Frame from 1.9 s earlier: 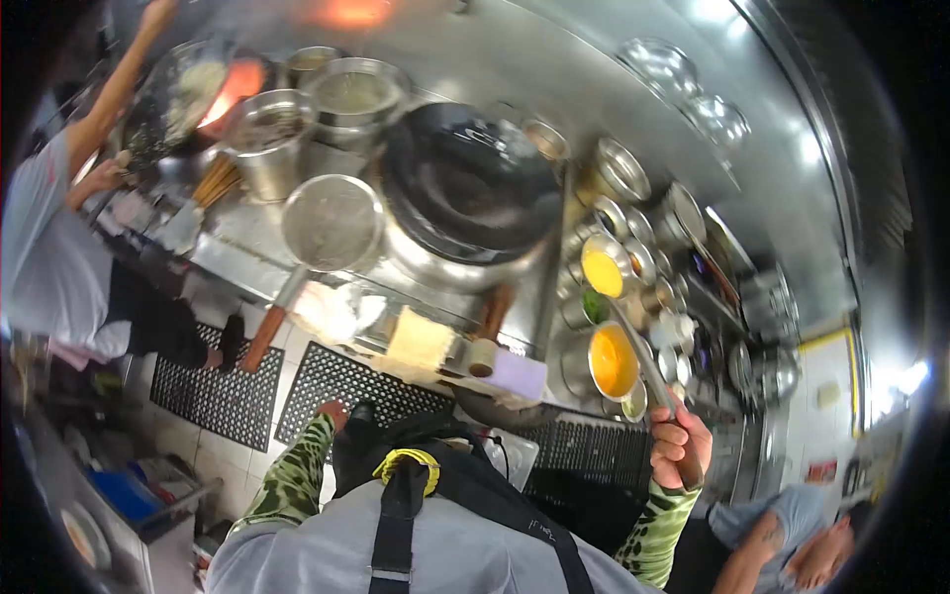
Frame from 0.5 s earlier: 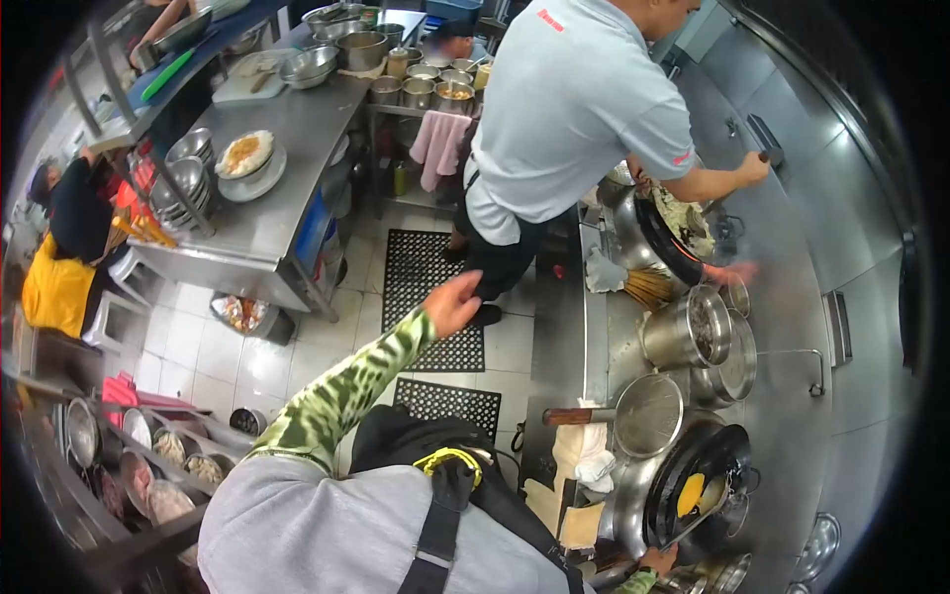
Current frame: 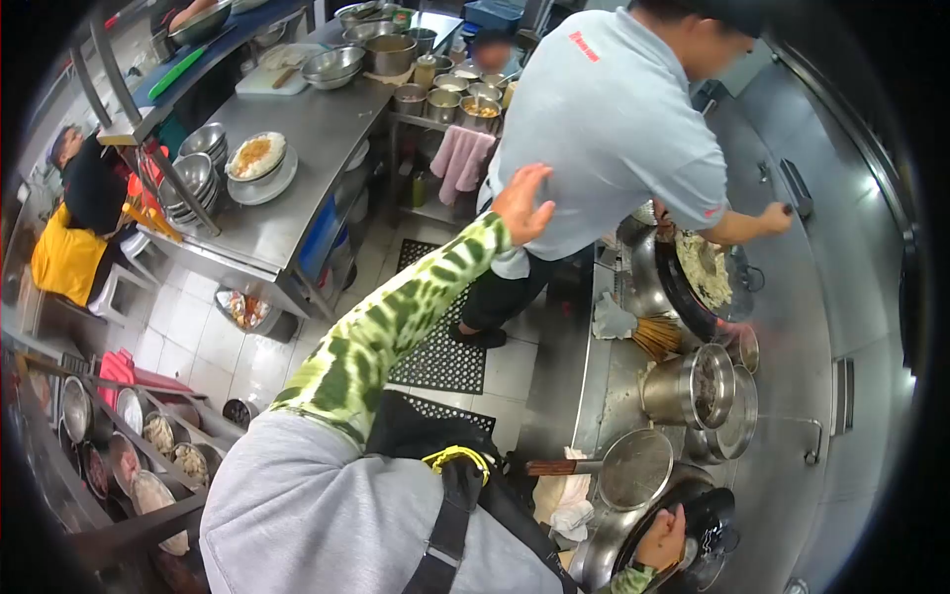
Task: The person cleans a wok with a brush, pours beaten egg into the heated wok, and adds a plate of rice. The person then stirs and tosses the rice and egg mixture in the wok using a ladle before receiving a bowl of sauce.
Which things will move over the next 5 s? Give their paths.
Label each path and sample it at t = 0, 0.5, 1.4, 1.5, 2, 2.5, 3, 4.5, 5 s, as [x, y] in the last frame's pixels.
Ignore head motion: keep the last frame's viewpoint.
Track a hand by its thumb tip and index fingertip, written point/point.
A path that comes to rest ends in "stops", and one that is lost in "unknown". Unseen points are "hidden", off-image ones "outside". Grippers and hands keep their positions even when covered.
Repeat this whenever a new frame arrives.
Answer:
steel rice bowl: [255, 156] [255, 156] [258, 155] [257, 151] [305, 181] [546, 507] outside outside outside
left hand: [549, 206]/[548, 168] [239, 195]/[234, 197] [249, 154]/[251, 156] [250, 152]/[252, 154] [269, 186]/[274, 188] [497, 475]/[493, 472] [634, 583]/[634, 581] outside outside
right hand: [664, 518]/[681, 509] [549, 430]/[552, 400] [465, 376]/[471, 352] [470, 395]/[476, 371] outside/[519, 556] outside outside outside outside

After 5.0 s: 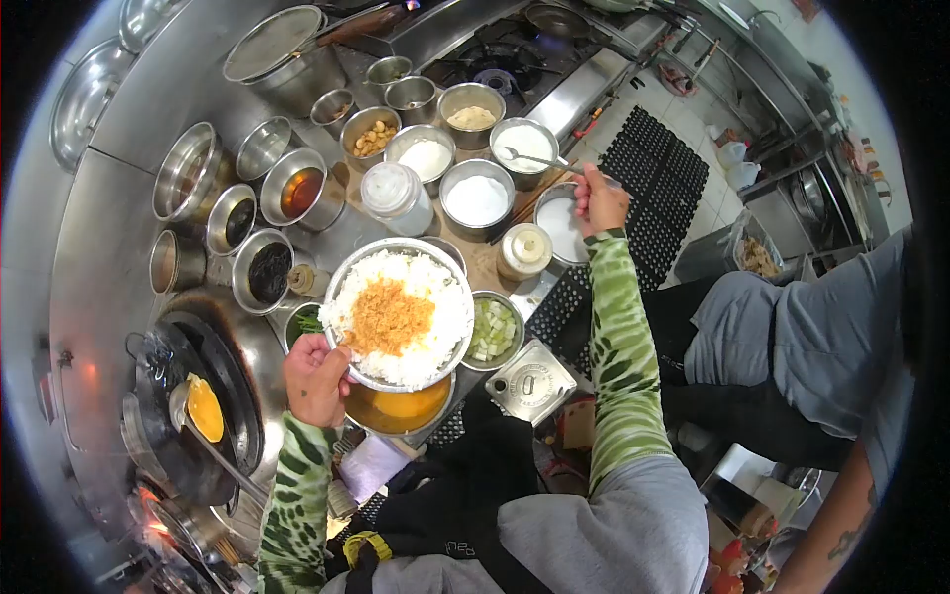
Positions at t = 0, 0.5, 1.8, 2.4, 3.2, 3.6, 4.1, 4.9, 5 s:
steel rice bowl: [398, 313] [391, 305] [368, 311] [375, 313] [364, 321] [358, 336] [266, 474] [255, 573] [254, 568]
long metal seasoning spoon: [549, 163] [525, 217] [495, 114] [501, 116] [512, 101] [446, 284] hidden hidden hidden
left hand: [341, 347]/[334, 346] [346, 334]/[339, 334] [324, 353]/[317, 351] [332, 350]/[326, 350] [327, 359]/[321, 359] [323, 368]/[318, 367] [256, 488]/[254, 481] [272, 582]/[273, 584] [272, 576]/[274, 578]
right hand: [588, 165]/[579, 181] [595, 207]/[586, 232] [507, 104]/[510, 121] [519, 106]/[526, 122] [562, 100]/[557, 117] [522, 267]/[524, 286] [558, 162]/[562, 162] [276, 503]/[239, 476] [272, 494]/[237, 479]

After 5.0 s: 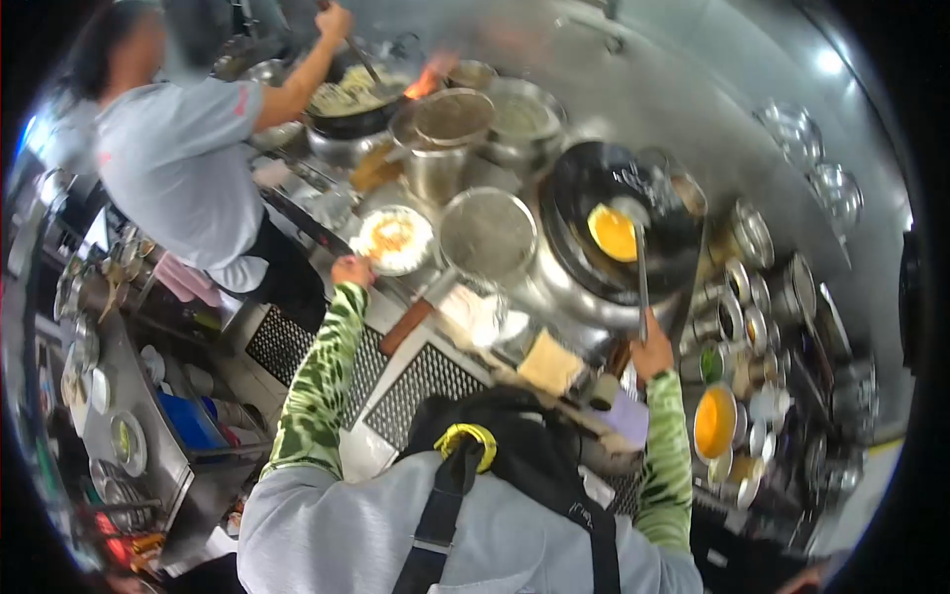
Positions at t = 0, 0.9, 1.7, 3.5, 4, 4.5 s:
long steel ladle with wooden handle: [641, 278] [635, 274] [651, 282] [650, 276] [666, 298] [667, 300]
left hand: [363, 258]/[359, 260] [355, 258]/[353, 255] [516, 407]/[512, 406] [425, 452]/[422, 448] [424, 452]/[422, 449] [428, 446]/[424, 440]
right hand: [637, 344]/[650, 307] [627, 352]/[641, 322] [651, 343]/[663, 312] [661, 338]/[667, 307] [667, 363]/[673, 337] [679, 362]/[681, 330]

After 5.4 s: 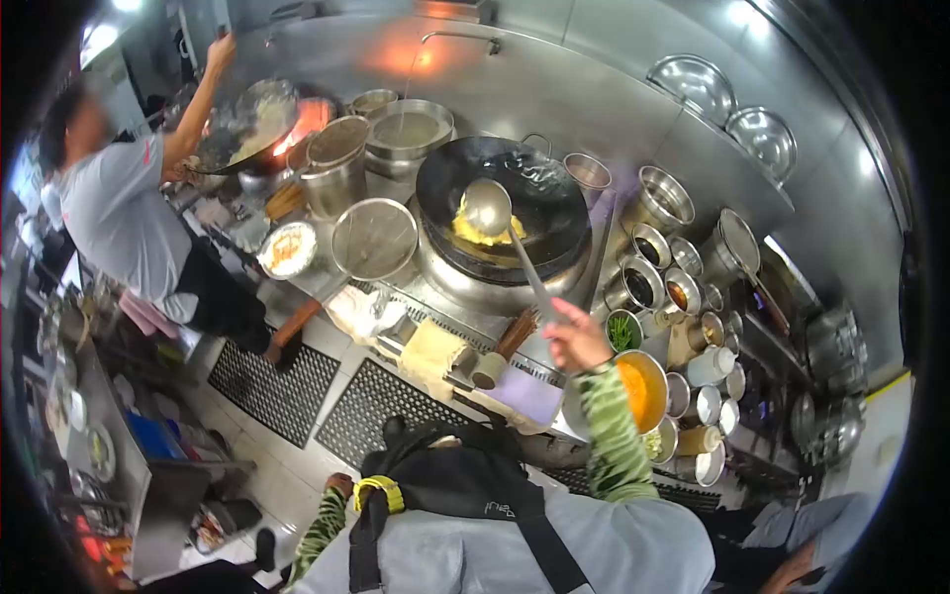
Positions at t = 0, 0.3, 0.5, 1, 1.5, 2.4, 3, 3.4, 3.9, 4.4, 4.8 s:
long steel ladle with wooden handle: [525, 261] [511, 244] [543, 256] [539, 266] [534, 262] [525, 258] [522, 275] [522, 275] [522, 275] [522, 275] [503, 277]
left hand: [354, 483]/[355, 483] [358, 467]/[358, 465] [384, 444]/[383, 439] [481, 422]/[483, 411] [488, 424]/[489, 414] [399, 439]/[392, 430] [364, 478]/[357, 477] [307, 480]/[302, 472] [273, 476]/[267, 467] [249, 315]/[253, 314] [263, 271]/[270, 273]
right hand: [553, 321]/[557, 298] [522, 304]/[532, 275] [562, 319]/[565, 290] [557, 319]/[558, 296] [551, 306]/[552, 285] [532, 329]/[531, 294] [461, 405]/[472, 414] [462, 430]/[474, 407] [466, 420]/[481, 402] [481, 329]/[487, 299] [504, 340]/[514, 300]

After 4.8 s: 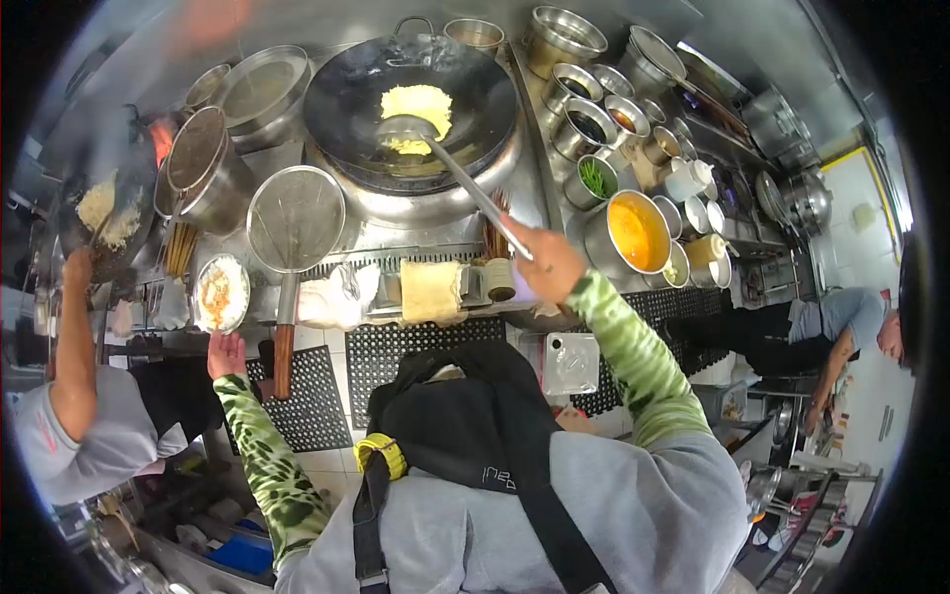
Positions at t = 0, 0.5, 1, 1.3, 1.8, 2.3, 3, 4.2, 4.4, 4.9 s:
long steel ladle with wooden handle: [465, 181] [453, 147] [473, 146] [515, 132] [565, 120] [490, 162] [485, 240] stops
steel rice bowl: [221, 294] [220, 296] [246, 270] [331, 106] [401, 65] [290, 309] [307, 556] outside [412, 590] outside
left hand: [211, 335]/[218, 330] [219, 329]/[222, 328] [228, 308]/[225, 312] [296, 127]/[290, 135] [387, 88]/[388, 81] [274, 352]/[279, 360] [315, 565]/[321, 568] [423, 593]/[423, 591] [439, 584]/[439, 582] outside
right hand: [520, 252]/[507, 205] [473, 201]/[478, 168] [535, 213]/[517, 174] [576, 229]/[571, 187] [623, 244]/[626, 201] [559, 212]/[535, 176] [416, 375]/[392, 346] [115, 505]/[104, 515] [121, 546]/[109, 552] unknown

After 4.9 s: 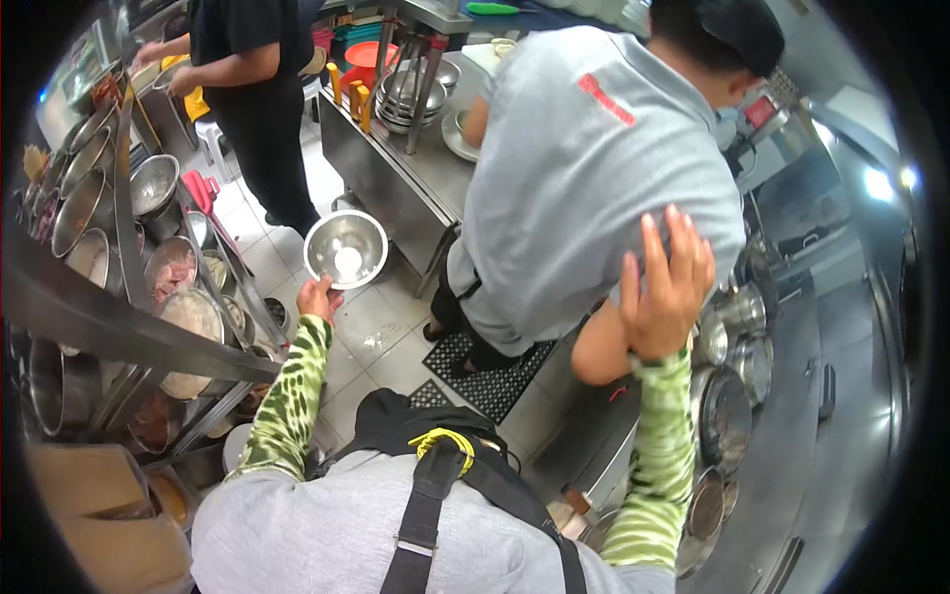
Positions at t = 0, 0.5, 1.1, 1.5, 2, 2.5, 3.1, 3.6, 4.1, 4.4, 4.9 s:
steel rice bowl: [346, 248] [415, 141] [474, 110] [417, 86] hidden hidden hidden hidden hidden hidden hidden
white cloth: [556, 540] [556, 540] [556, 540] [556, 540] [556, 540] [556, 540] [589, 573] outside outside outside outside
left hand: [324, 276]/[325, 279] [390, 158]/[387, 169] [458, 119]/[454, 126] [453, 99]/[441, 97] [462, 413]/[460, 413] [545, 574]/[572, 576] [588, 587]/[585, 587] outside outside outside outside
right hand: [638, 258]/[652, 214] [579, 266]/[588, 230] [549, 365]/[556, 341] [543, 433]/[550, 421] [522, 541]/[535, 529] outside outside outside outside outside outside

